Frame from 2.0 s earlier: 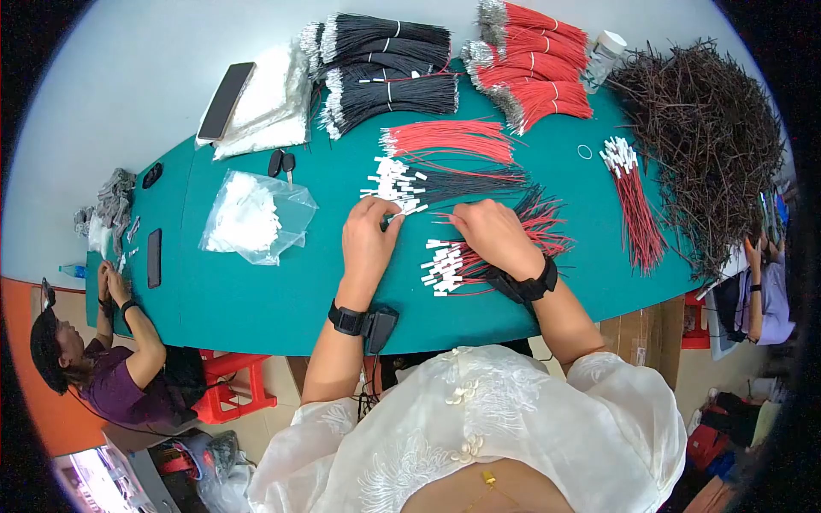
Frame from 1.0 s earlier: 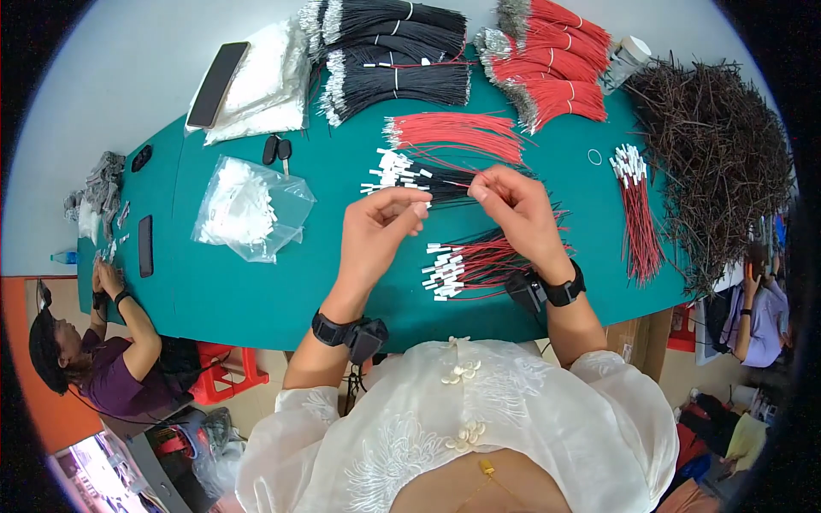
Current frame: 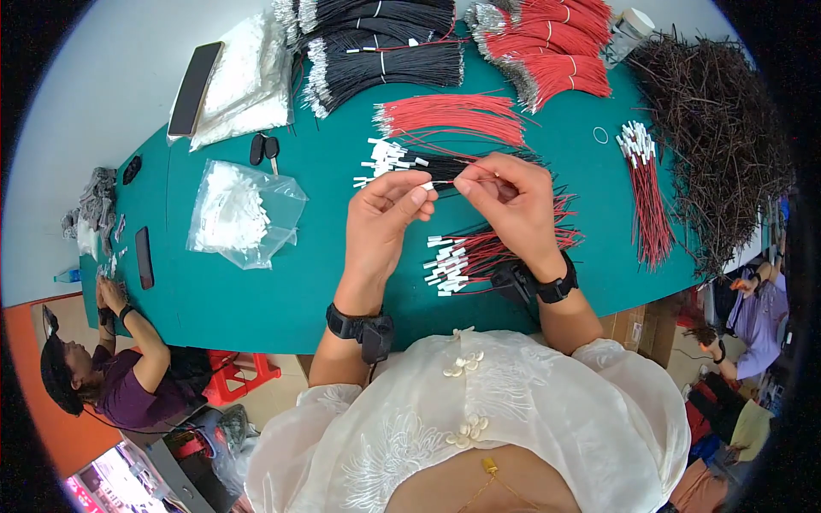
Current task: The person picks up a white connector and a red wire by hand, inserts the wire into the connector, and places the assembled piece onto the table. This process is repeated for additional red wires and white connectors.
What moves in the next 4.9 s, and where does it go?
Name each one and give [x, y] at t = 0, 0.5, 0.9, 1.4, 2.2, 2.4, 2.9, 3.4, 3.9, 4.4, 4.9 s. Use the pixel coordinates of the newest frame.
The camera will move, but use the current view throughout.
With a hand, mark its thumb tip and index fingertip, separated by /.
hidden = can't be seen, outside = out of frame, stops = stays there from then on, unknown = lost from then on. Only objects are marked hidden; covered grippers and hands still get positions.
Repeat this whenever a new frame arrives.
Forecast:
white connector with black wire: [428, 186] [433, 192] [433, 193] [443, 212] hidden hidden hidden hidden hidden hidden hidden
white connector with black wire: hidden hidden hidden hidden [407, 199] [416, 188] [420, 190] [423, 189] [418, 192] stops
few thin red wires: [452, 180] [447, 188] [445, 190] [460, 183] [431, 183] [430, 185] [430, 187] [433, 185] stops
left hand: [421, 190]/[426, 177] [424, 192]/[428, 183] [426, 194]/[428, 185] [440, 212]/[439, 206] [403, 204]/[399, 196] [412, 190]/[410, 181] [415, 191]/[415, 182] [418, 189]/[418, 182] [408, 191]/[413, 181] stops
right hand: [460, 183]/[468, 178] [455, 190]/[458, 183] [451, 194]/[455, 186] [477, 190]/[481, 186] [450, 188]/[442, 187] [447, 194]/[443, 191] [447, 191]/[440, 192] [446, 191]/[440, 188] [453, 189]/[453, 179] [448, 193]/[447, 184] [443, 189]/[445, 181]

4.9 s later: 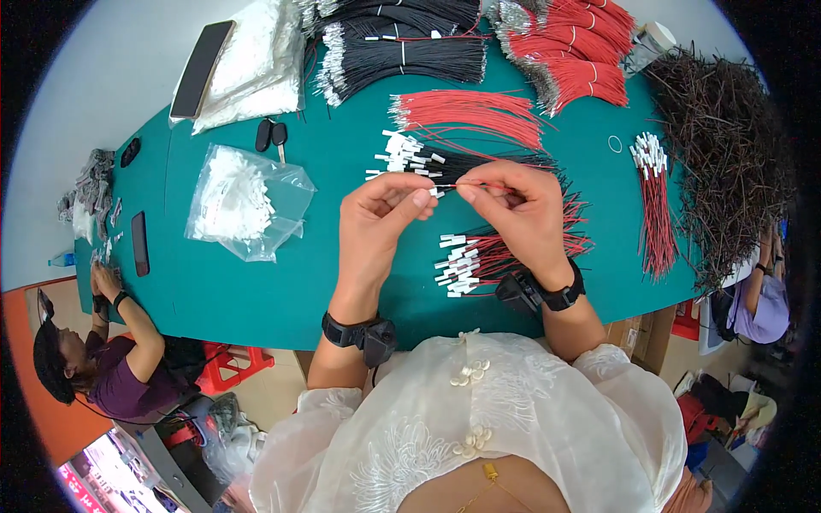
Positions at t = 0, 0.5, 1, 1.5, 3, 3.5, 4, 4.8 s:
white connector with black wire: [434, 191] [429, 194] [425, 192] [413, 187] [437, 197] hidden hidden hidden
few thin red wires: [457, 186] [445, 189] [441, 185] [441, 175] [449, 186] [472, 171] [458, 169] [441, 184]
left hand: [426, 191]/[428, 182] [420, 193]/[418, 183] [416, 187]/[416, 181] [404, 190]/[406, 178] [431, 197]/[432, 192] [433, 206]/[431, 197] [416, 182]/[420, 177] [414, 188]/[414, 180]
right hand: [463, 192]/[465, 184] [450, 195]/[454, 190] [449, 189]/[450, 183] [449, 178]/[451, 170] [460, 188]/[461, 183] [489, 180]/[490, 176] [476, 174]/[469, 169] [452, 191]/[452, 182]

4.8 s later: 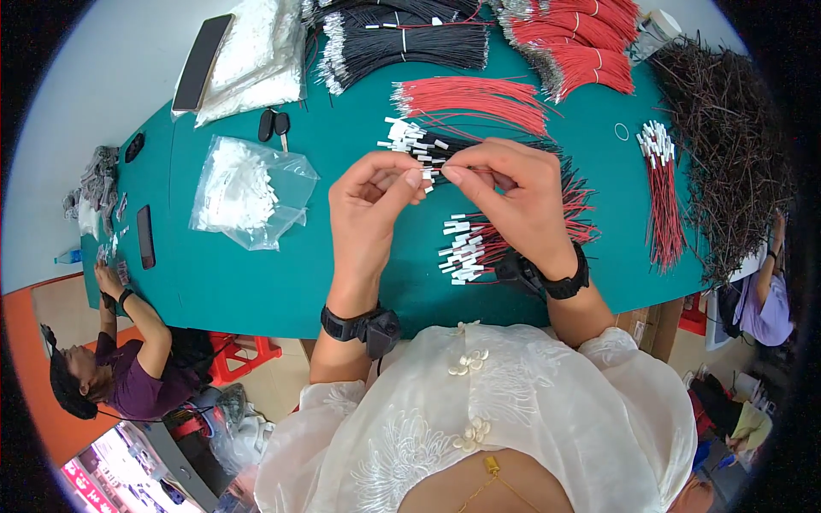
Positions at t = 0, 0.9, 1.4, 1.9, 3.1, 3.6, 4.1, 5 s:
white connector with black wire: [427, 173] [425, 175] [433, 178] [446, 184] hidden hidden hidden hidden
few thin red wires: [443, 167] [446, 171] [446, 176] [455, 180] hidden hidden hidden hidden
left hand: [415, 171]/[415, 163] [412, 171]/[415, 162] [424, 176]/[422, 167] [438, 182]/[438, 175] [438, 193]/[430, 188] [433, 188]/[428, 184] stops
right hand: [454, 173]/[453, 165] [461, 175]/[461, 166] [457, 179]/[461, 174] [466, 173]/[469, 169] [464, 126]/[461, 109] [461, 130]/[463, 115] [463, 114]/[464, 107] [463, 119]/[464, 113]

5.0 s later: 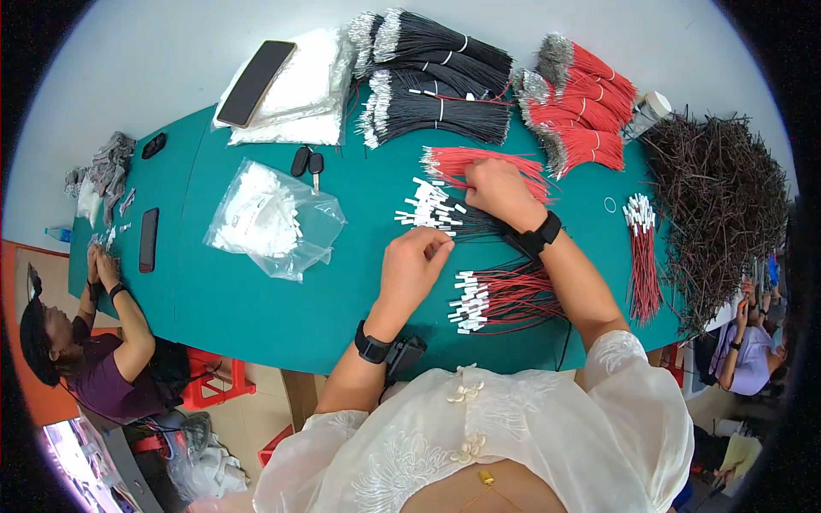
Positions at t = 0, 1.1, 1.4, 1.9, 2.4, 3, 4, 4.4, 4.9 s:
white connector with black wire: hidden [449, 233] [421, 213] [416, 219] [425, 224] [424, 221] [442, 227] stops
small bunch of red wires: hidden [482, 156] [457, 193] [460, 205] [541, 135] [464, 206] [485, 209] [490, 213] [492, 212]
left hand: [449, 245]/[444, 241] [446, 239]/[443, 237] [419, 217]/[417, 208] [409, 214]/[407, 211] [414, 219]/[422, 216] [418, 216]/[423, 213] [434, 221]/[433, 217] stops
right hand: [476, 187]/[477, 181] [478, 169]/[484, 170] [463, 203]/[467, 199] [454, 219]/[459, 230] [542, 149]/[543, 153] [470, 215]/[473, 225] [465, 222]/[467, 218] [467, 219]/[472, 210] [467, 222]/[475, 219]

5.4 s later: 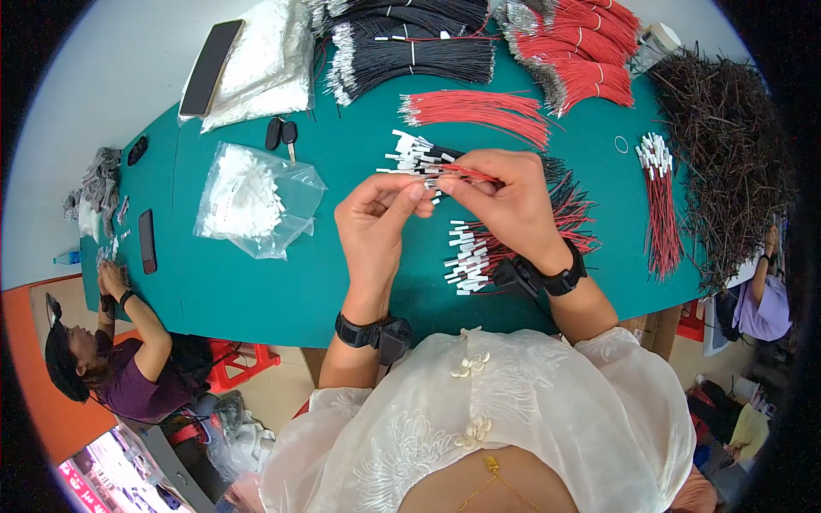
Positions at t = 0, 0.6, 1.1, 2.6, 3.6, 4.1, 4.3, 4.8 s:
white connector with black wire: hidden hidden hidden [433, 202] [435, 176] [432, 172] stops
small bunch of red wires: [472, 173] [472, 172] [467, 178] [501, 166] [501, 161] [504, 163] [507, 166] [496, 172]
left hand: [417, 185]/[415, 177] [420, 187]/[420, 180] [422, 187]/[424, 181] [427, 203]/[426, 192] [423, 175]/[428, 166] [427, 179]/[422, 163] stops
right hand: [446, 184]/[452, 176] [448, 181]/[453, 176] [441, 188]/[446, 182] [486, 167]/[481, 162] [468, 171]/[468, 159] [471, 171]/[469, 159] [482, 170]/[474, 155] [479, 176]/[469, 161]

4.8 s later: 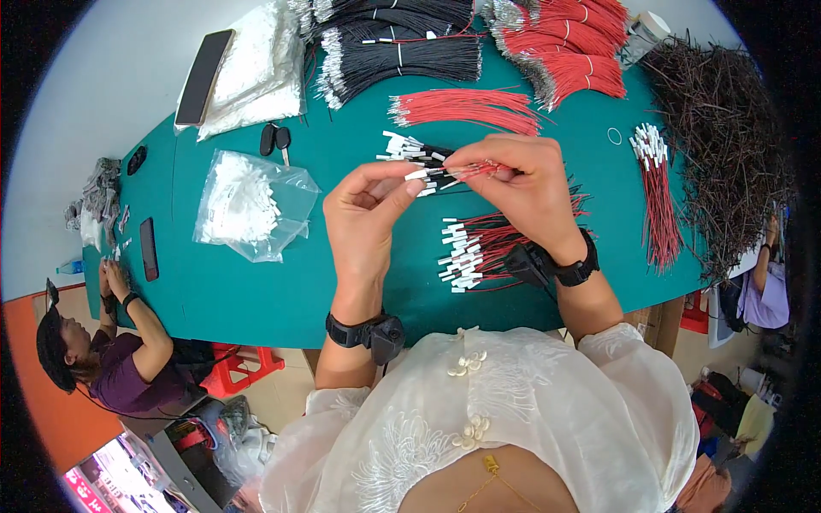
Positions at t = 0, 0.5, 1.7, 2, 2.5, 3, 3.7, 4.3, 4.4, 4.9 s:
white connector with black wire: hidden hidden hidden [434, 156] [422, 171] [424, 176] [420, 172] [418, 174] stops
small bunch of red wires: [484, 168] [480, 169] [498, 137] [490, 138] [475, 156] [474, 168] [496, 160] [481, 172] [479, 174] [472, 179]
left hand: [418, 182]/[408, 164] [422, 188]/[416, 171] [433, 160]/[435, 151] [430, 161]/[430, 153] [421, 174]/[420, 157] [415, 170]/[415, 162] [409, 168]/[409, 159] [405, 164]/[410, 172] [403, 164]/[410, 172] [411, 168]/[413, 177]
right hand: [466, 173]/[455, 158] [460, 179]/[449, 167] [497, 140]/[500, 139] [482, 144]/[478, 153] [459, 160]/[455, 166] [450, 174]/[449, 173] [459, 171]/[460, 166] [458, 179]/[452, 169] [455, 179]/[448, 170] [448, 185]/[444, 175]

